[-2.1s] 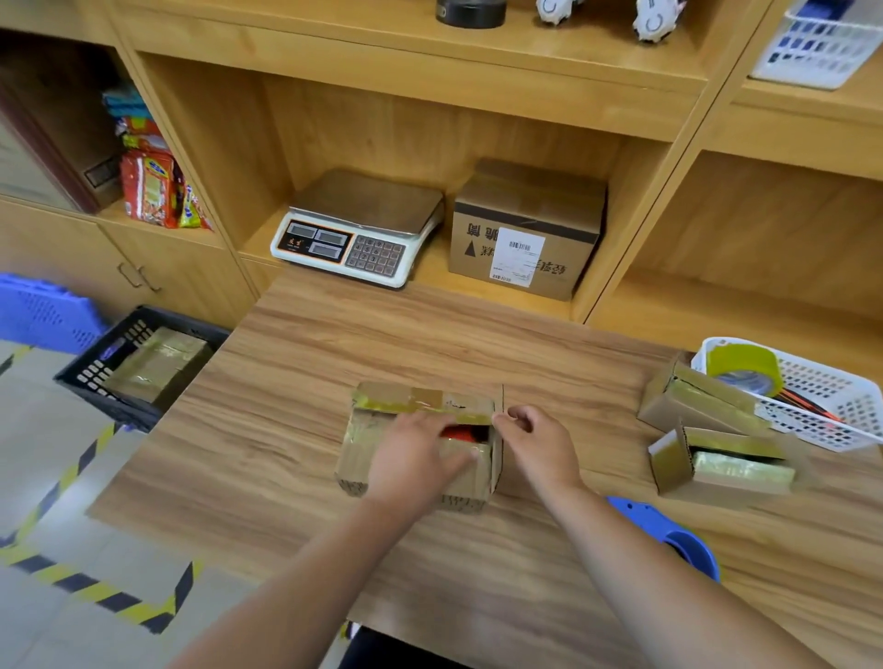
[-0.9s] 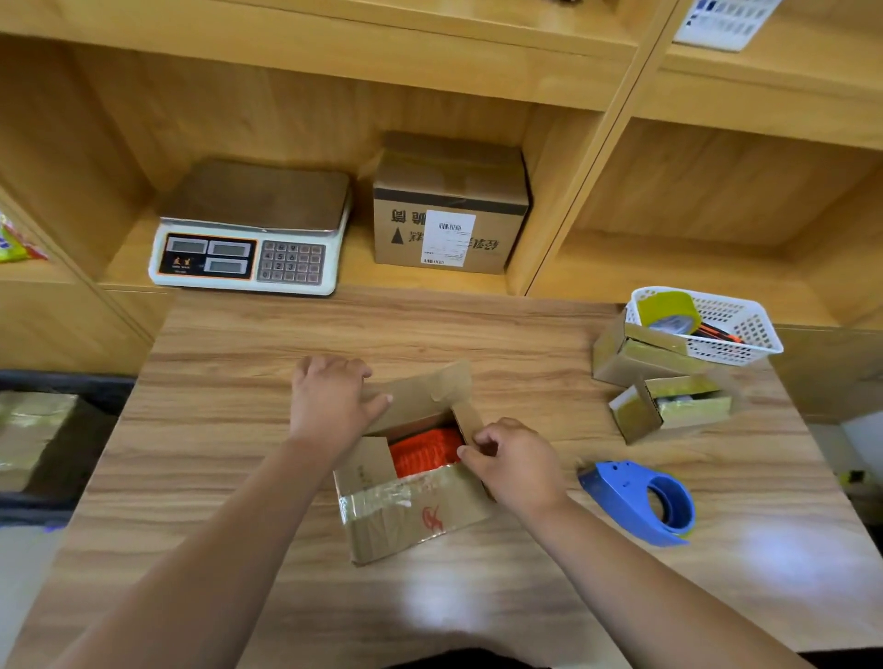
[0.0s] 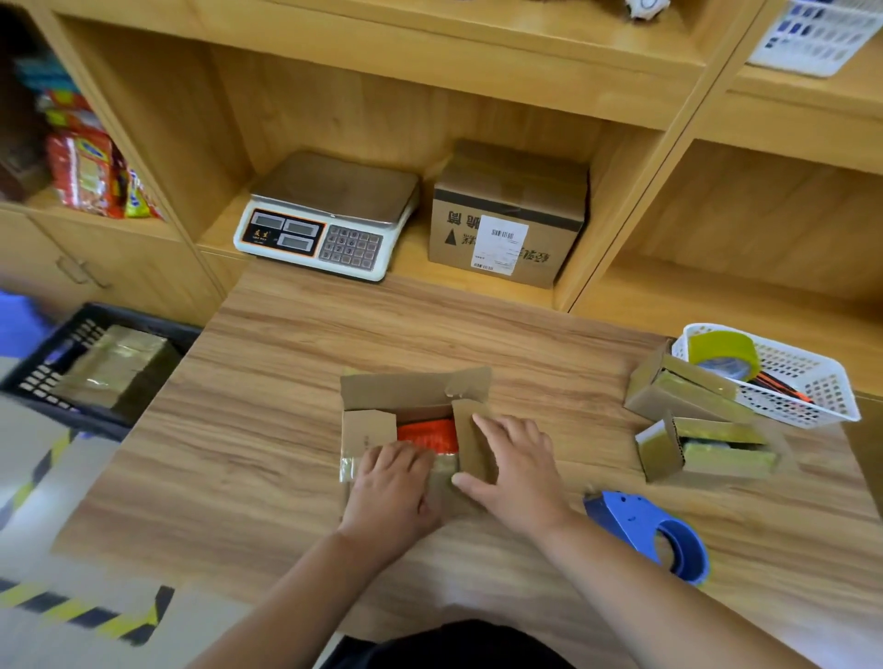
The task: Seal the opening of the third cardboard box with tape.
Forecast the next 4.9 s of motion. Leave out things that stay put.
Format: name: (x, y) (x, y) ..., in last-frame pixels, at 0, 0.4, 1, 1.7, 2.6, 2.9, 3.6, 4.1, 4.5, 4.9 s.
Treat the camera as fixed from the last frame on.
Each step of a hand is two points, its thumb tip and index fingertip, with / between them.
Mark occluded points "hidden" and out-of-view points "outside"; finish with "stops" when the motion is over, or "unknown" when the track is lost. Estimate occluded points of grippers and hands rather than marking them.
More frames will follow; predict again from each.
taped cardboard box with red marking: (414, 448) (430, 456) (420, 455) (397, 443) (390, 430) (390, 425) (399, 414) (386, 417) (389, 445) (401, 452)
left hand: (436, 532)/(428, 473) (472, 501)/(466, 429) (439, 508)/(466, 455) (398, 473)/(412, 469) (426, 481)/(413, 441) (460, 432)/(429, 434) (415, 424)/(408, 436) (446, 457)/(432, 431) (359, 418)/(317, 378) (375, 445)/(333, 410)
right hand: (454, 471)/(475, 409) (505, 457)/(508, 409) (512, 482)/(507, 460) (455, 456)/(476, 452) (431, 444)/(449, 430) (468, 369)/(465, 371) (479, 376)/(489, 390) (471, 390)/(482, 406) (439, 413)/(441, 417) (427, 471)/(441, 442)

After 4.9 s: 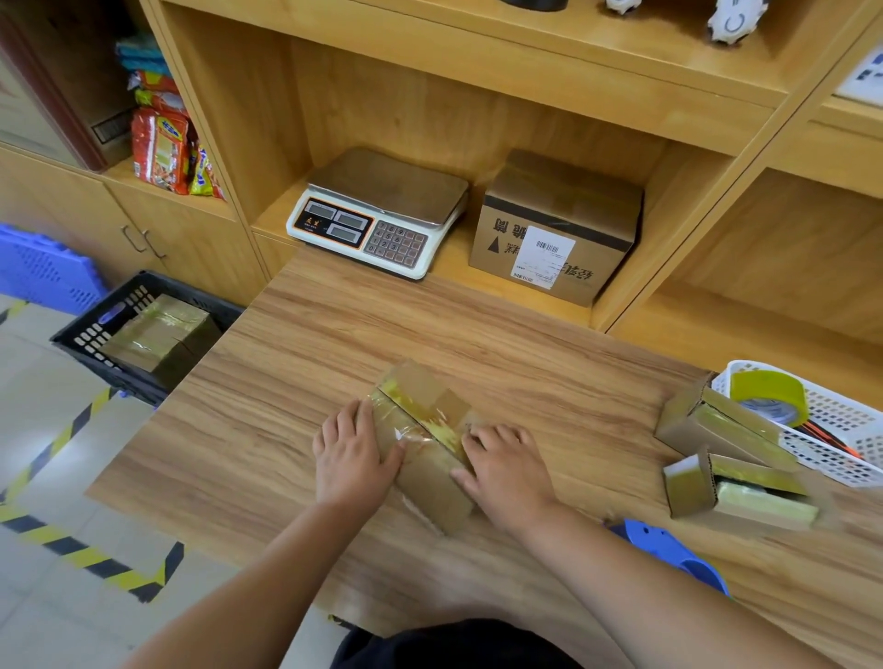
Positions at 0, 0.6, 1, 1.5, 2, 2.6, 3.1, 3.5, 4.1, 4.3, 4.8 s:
taped cardboard box with red marking: (426, 448) (466, 455) (468, 459) (485, 470) (473, 463) stops
blue tape dispenser: (671, 555) (671, 555) (671, 555) (671, 555) (752, 593) (709, 556) (706, 519) (726, 509) (738, 514) (750, 521) (740, 524)
left hand: (401, 438)/(363, 399) (427, 415)/(403, 415) (414, 415)/(410, 429) (479, 440)/(470, 391) (527, 473)/(503, 408) (534, 472)/(511, 397) (579, 462)/(598, 437) (589, 430)/(599, 444) (582, 418)/(591, 427) (579, 403)/(582, 410) (574, 399)/(569, 405)
right hand: (449, 471)/(465, 445) (486, 500)/(511, 436) (490, 503)/(510, 438) (581, 549)/(606, 493) (652, 579)/(681, 564) (637, 553)/(660, 527) (626, 564)/(654, 539) (651, 523)/(663, 486) (638, 536)/(668, 465) (659, 538)/(684, 472) (659, 549)/(684, 482)

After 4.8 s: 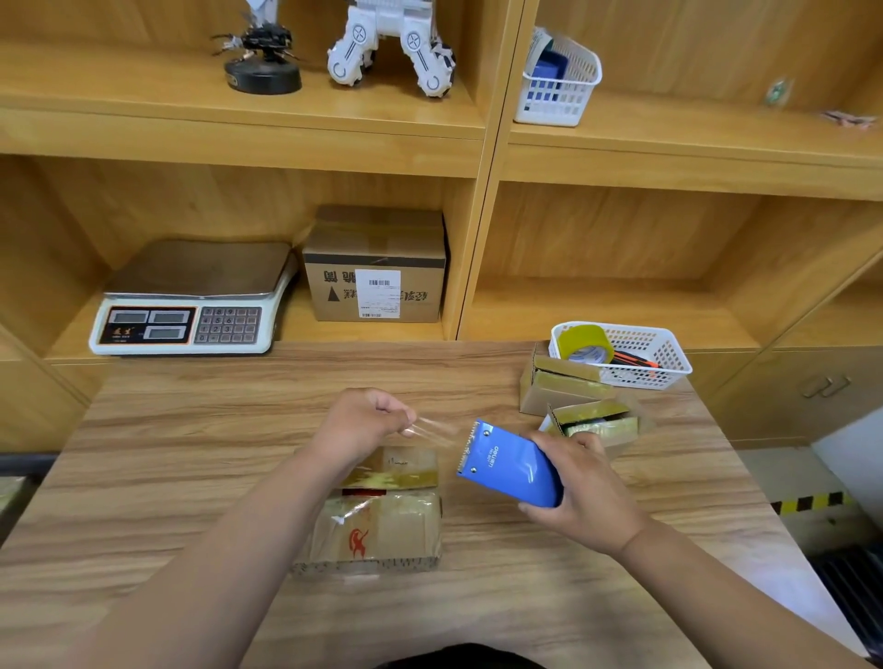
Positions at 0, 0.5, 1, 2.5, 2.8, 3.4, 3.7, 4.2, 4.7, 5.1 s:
blue tape dispenser: (512, 465) (509, 472) (508, 469) (507, 510) (530, 496) stops
strip of clear tape: (436, 432) (429, 438) (426, 434) (418, 429) (416, 425) (407, 436) (406, 450) (403, 452) stops
left hand: (415, 411)/(411, 418) (406, 416)/(403, 422) (402, 406)/(399, 416) (399, 418)/(408, 409) (387, 415)/(396, 413) (375, 430)/(382, 427) (377, 441)/(380, 436) (377, 446)/(379, 437) (374, 447)/(354, 423) (380, 449)/(357, 431)
right hand: (517, 508)/(517, 443) (513, 515)/(513, 450) (514, 514)/(516, 447) (490, 478)/(499, 461) (448, 438)/(436, 417) (433, 444)/(438, 457) (425, 448)/(435, 464) (424, 449)/(427, 465) stops

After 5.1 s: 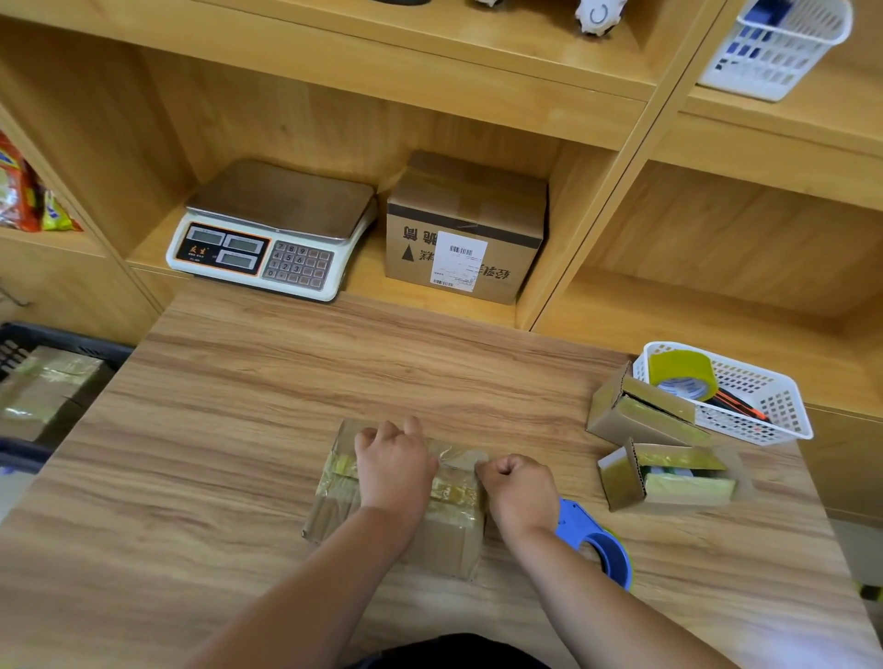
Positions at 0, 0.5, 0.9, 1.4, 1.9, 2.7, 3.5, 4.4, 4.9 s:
taped cardboard box with red marking: (400, 499) (398, 498) (412, 495) (413, 499) (412, 502) (412, 501) (418, 505) (418, 516) (413, 515)
left hand: (433, 448)/(412, 421) (436, 448)/(410, 426) (451, 439)/(431, 436) (443, 427)/(432, 434) (466, 442)/(430, 439) (456, 439)/(438, 425) (440, 497)/(443, 428) (428, 457)/(436, 442) (428, 484)/(443, 467)
right hand: (481, 460)/(481, 478) (483, 462)/(485, 477) (486, 473)/(498, 467) (463, 440)/(478, 449) (477, 460)/(480, 451) (493, 467)/(492, 441) (471, 493)/(484, 439) (468, 485)/(479, 488) (475, 488)/(469, 478)

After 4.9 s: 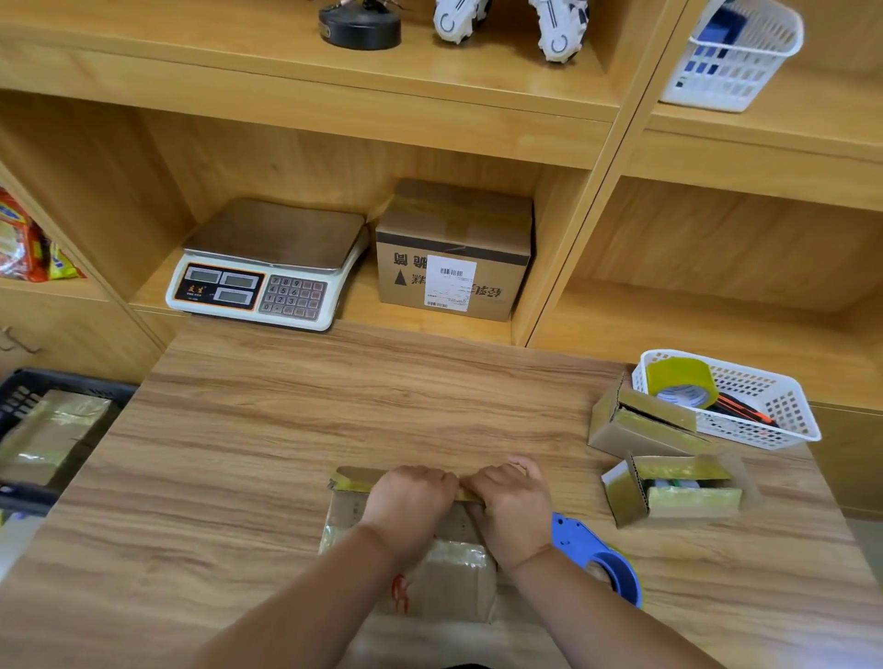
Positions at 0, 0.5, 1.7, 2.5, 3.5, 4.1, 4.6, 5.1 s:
blue tape dispenser: (595, 557) (595, 557) (595, 557) (595, 557) (574, 562) (518, 505) (471, 535) (464, 530)
left hand: (425, 511)/(439, 493) (421, 546)/(441, 519) (408, 523)/(389, 463) (376, 516)/(367, 459) (340, 501)/(325, 460) (324, 497)/(323, 473) (332, 501)/(314, 468) (378, 504)/(404, 517)
right hand: (472, 513)/(465, 503) (465, 502)/(456, 490) (445, 512)/(454, 496) (470, 494)/(464, 508) (561, 585)/(584, 591) (556, 499)/(539, 502) (498, 508)/(505, 529) (495, 499)/(493, 528)

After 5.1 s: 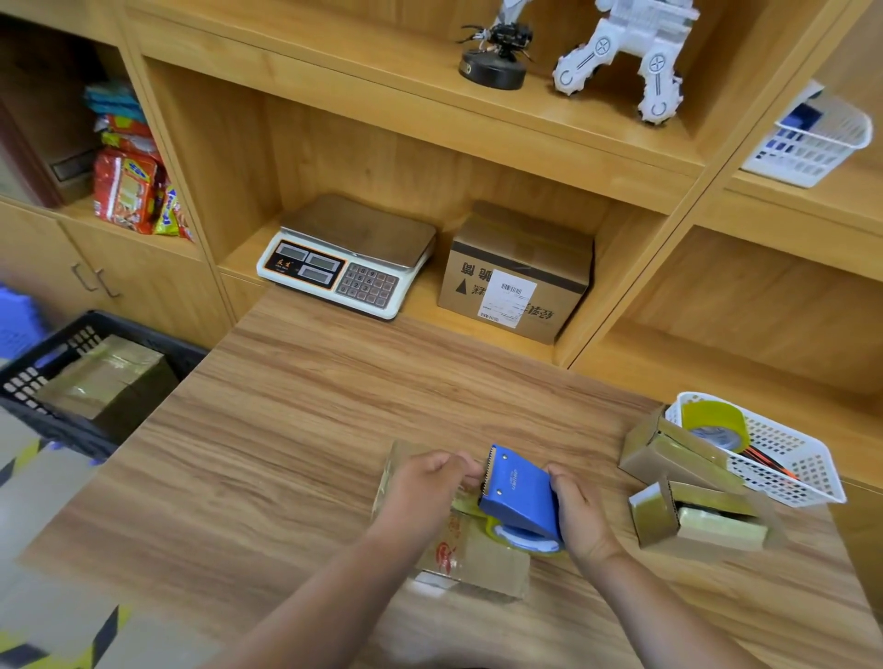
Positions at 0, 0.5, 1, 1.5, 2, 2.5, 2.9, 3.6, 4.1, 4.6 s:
blue tape dispenser: (521, 499) (519, 499) (516, 494) (517, 504) (468, 500) (457, 499) (453, 498) (453, 500) (463, 497) (504, 504)
left hand: (461, 455)/(483, 469) (474, 469)/(465, 481) (443, 466)/(445, 469) (387, 455)/(390, 458) (357, 472)/(356, 475) (357, 479)/(352, 482) (362, 490)/(363, 498) (362, 476)/(378, 470) (420, 444)/(422, 412) (432, 453)/(434, 421)
right hand: (552, 478)/(549, 501) (551, 478)/(555, 497) (550, 475)/(551, 494) (551, 469)/(556, 493) (502, 469)/(500, 479) (487, 476)/(494, 483) (481, 461)/(487, 474) (477, 461)/(483, 476) (486, 459)/(487, 467) (516, 473)/(529, 490)

